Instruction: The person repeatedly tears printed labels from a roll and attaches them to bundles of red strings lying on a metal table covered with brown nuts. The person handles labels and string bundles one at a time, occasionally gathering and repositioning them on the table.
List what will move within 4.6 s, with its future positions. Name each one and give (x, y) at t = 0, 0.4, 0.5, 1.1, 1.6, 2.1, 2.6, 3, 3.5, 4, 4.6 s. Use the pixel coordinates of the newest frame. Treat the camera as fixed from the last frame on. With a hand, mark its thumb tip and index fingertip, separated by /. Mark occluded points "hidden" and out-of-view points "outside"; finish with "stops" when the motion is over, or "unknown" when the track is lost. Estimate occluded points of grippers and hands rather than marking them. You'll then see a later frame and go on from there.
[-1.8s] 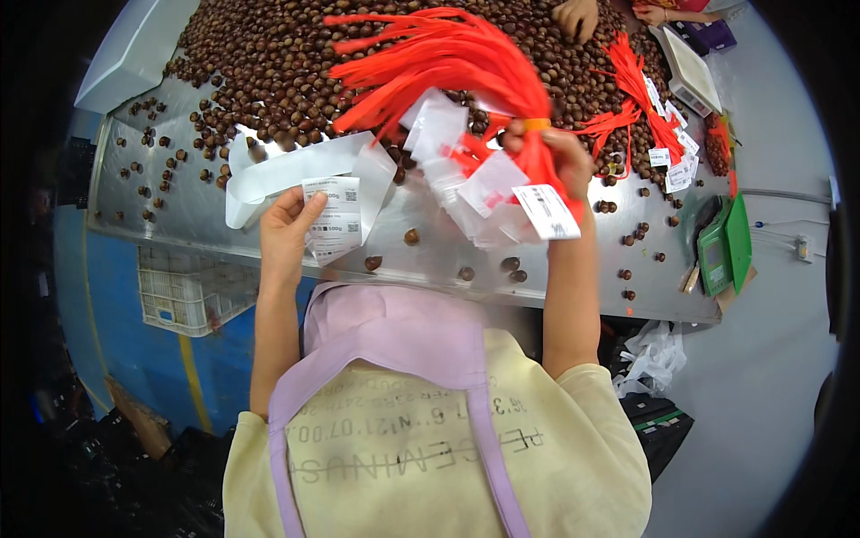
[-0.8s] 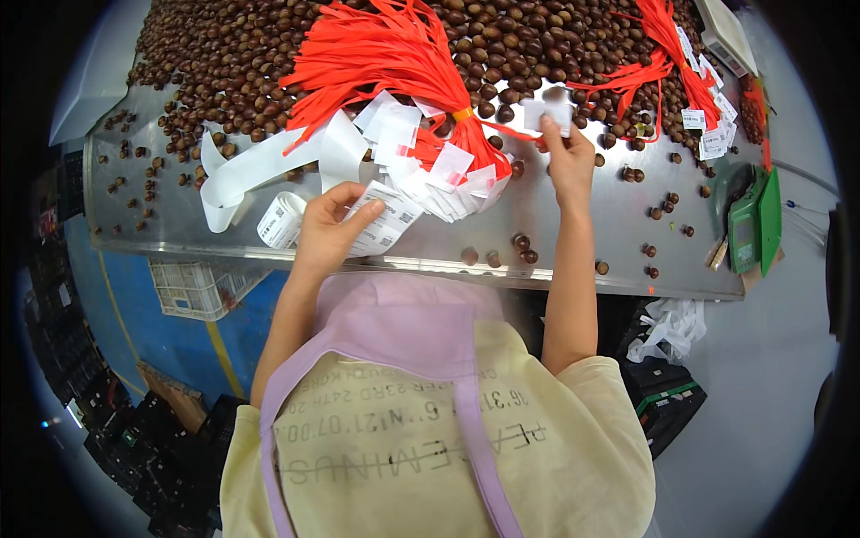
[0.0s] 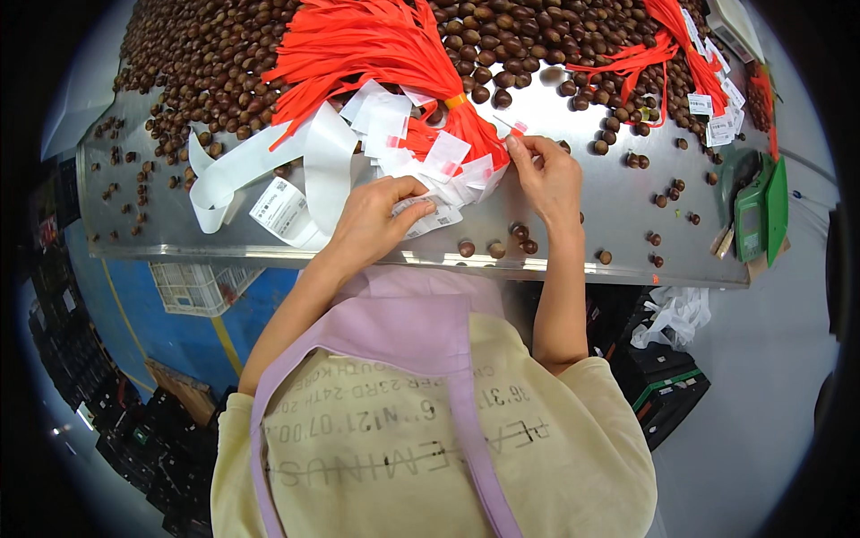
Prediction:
white strip of printed labels: (320, 186) (324, 189) (323, 190) (330, 188) (330, 187) (331, 186) (334, 181) (330, 181) (329, 182) (332, 181) (345, 194)
left hand: (430, 208)/(422, 201) (420, 210)/(412, 205) (417, 209)/(409, 207) (415, 205)/(413, 198) (413, 207)/(411, 204) (410, 197)/(408, 195) (410, 209)/(400, 194) (423, 209)/(423, 194) (420, 204)/(411, 192) (394, 206)/(388, 206) (435, 251)/(431, 244)
right hand: (511, 145)/(519, 148) (492, 168)/(494, 166) (487, 173)/(493, 161) (496, 185)/(500, 176) (501, 165)/(502, 168) (469, 184)/(464, 178) (442, 199)/(445, 191) (447, 197)/(449, 182) (440, 206)/(445, 195) (482, 186)/(468, 158) (470, 214)/(476, 199)

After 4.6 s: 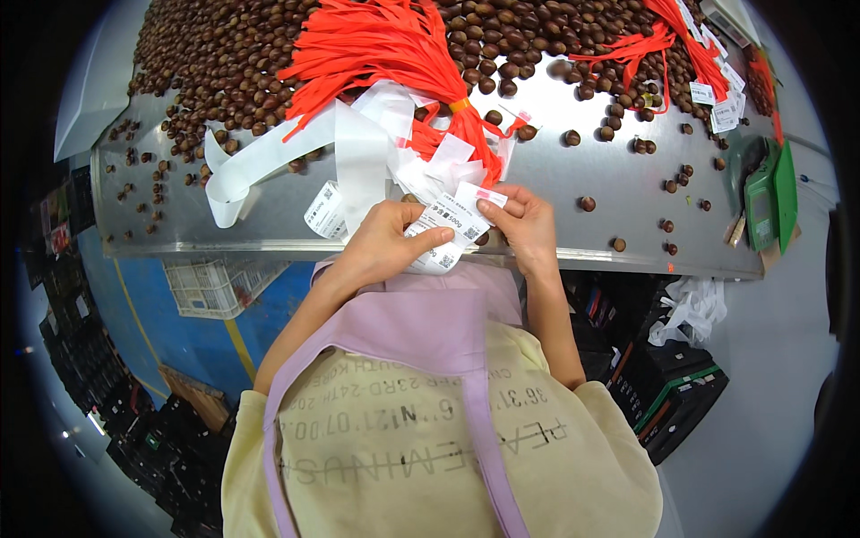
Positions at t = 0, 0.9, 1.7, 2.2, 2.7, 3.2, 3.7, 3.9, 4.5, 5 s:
white strip of printed labels: (359, 186) (367, 183) (367, 183) (367, 182) (368, 182) (367, 179) (359, 163) (323, 159) stops
left hand: (448, 237)/(444, 232) (461, 203)/(462, 208) (459, 201)/(459, 205) (457, 206)/(453, 201) (456, 214)/(445, 214) (455, 213)/(443, 217) (488, 210)/(475, 195) (495, 197)/(486, 185) (452, 204)/(443, 193) (446, 203)/(432, 195)
right hand: (482, 202)/(488, 189) (484, 191)/(467, 178) (484, 193)/(469, 179) (482, 188)/(474, 179) (509, 171)/(504, 162) (551, 100)/(562, 87) (520, 148)/(507, 135) (521, 156)/(513, 142) (477, 177)/(488, 160) (477, 148)/(475, 147)

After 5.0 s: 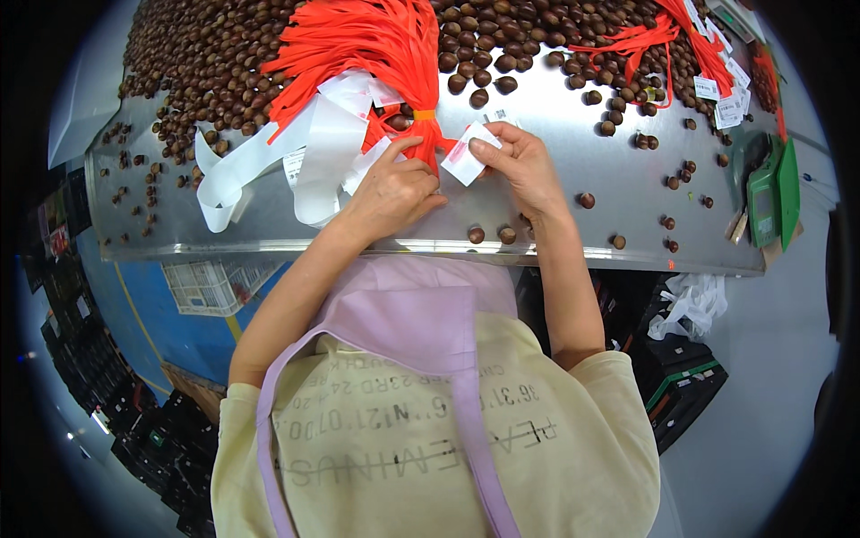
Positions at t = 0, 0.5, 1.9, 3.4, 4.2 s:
white strip of printed labels: (312, 161) (340, 179) (339, 179) (345, 185) (346, 182)
left hand: (441, 201)/(426, 193) (419, 200)/(421, 192) (422, 198)/(411, 191) (441, 191)/(441, 192) (445, 191)/(441, 187)
right hand: (472, 144)/(470, 143) (456, 163)/(453, 149) (438, 190)/(438, 178) (460, 184)/(456, 142) (456, 169)/(460, 136)

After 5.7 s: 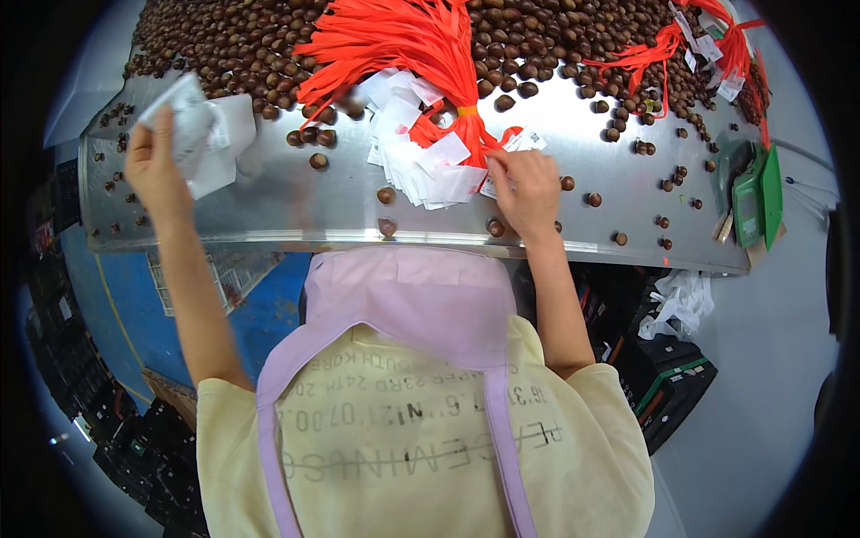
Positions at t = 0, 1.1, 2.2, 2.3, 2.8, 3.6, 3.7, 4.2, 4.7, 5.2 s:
white strip of printed labels: (196, 134) (300, 164) (316, 194) (316, 193) (311, 192) (310, 192) (310, 192) (311, 191) (310, 194) (316, 185)
left hand: (157, 118)/(163, 113) (386, 168)/(387, 160) (412, 203)/(414, 194) (415, 200)/(415, 193) (423, 187)/(415, 185) (422, 178)/(417, 180) (422, 178)/(417, 180) (424, 192)/(410, 193) (413, 192)/(403, 185) (414, 195)/(399, 178)
right hand: (498, 160)/(500, 152) (474, 200)/(477, 202) (441, 161)/(440, 169) (444, 167)/(441, 173) (451, 177)/(449, 189) (452, 175)/(448, 189) (450, 174)/(448, 189) (449, 161)/(454, 180) (493, 138)/(488, 139) (437, 174)/(434, 177)

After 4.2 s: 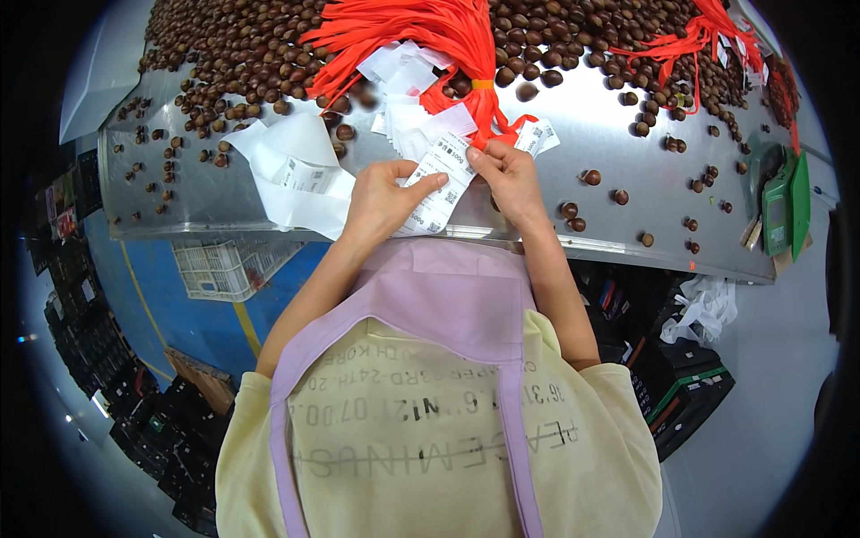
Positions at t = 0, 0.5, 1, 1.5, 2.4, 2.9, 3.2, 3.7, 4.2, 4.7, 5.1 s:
white strip of printed labels: (328, 180) (327, 184) (331, 175) (321, 178) (312, 181) stops
left hand: (443, 184)/(430, 183) (431, 183)/(422, 175) (430, 187)/(416, 169) (424, 197)/(428, 181) (427, 198)/(427, 191) (425, 201)/(412, 197) (430, 201)/(421, 193) (413, 198)/(418, 202) (411, 200)/(413, 206) (416, 202)/(415, 194) (427, 206)/(422, 198)
right hand: (469, 152)/(475, 171) (517, 129)/(512, 129) (454, 166)/(453, 168) (450, 171)/(454, 163) (443, 199)/(447, 187) (444, 198)/(451, 190) (444, 199)/(456, 189) (444, 208)/(451, 190) (442, 213)/(447, 196) (450, 202)/(461, 195) (455, 197)/(464, 186)

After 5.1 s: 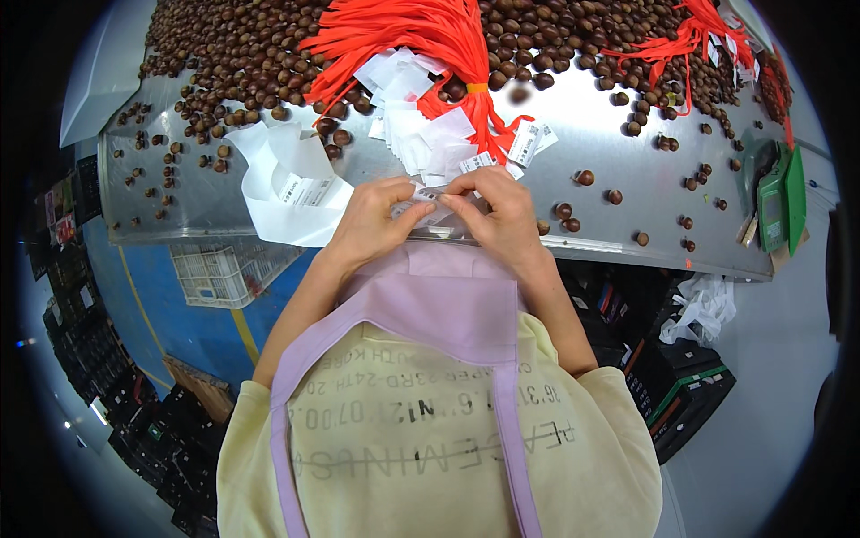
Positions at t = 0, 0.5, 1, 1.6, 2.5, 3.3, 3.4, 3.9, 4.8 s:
white strip of printed labels: (308, 190) (312, 191) (311, 191) (312, 190) (308, 190) (337, 197) stops
left hand: (423, 209)/(418, 202) (417, 198)/(409, 193) (422, 200)/(414, 194) (423, 201)/(415, 195) (421, 199)/(415, 193) (448, 220)/(450, 216) (449, 217)/(450, 212) (445, 209)/(445, 204) (449, 213)/(446, 215)
right hand: (450, 199)/(459, 188) (504, 175)/(506, 166) (494, 172)/(500, 152) (532, 163)/(528, 156) (493, 176)/(496, 176) (460, 183)/(459, 172) (462, 181)/(460, 174) (467, 180)/(465, 182) (463, 183)/(460, 185)

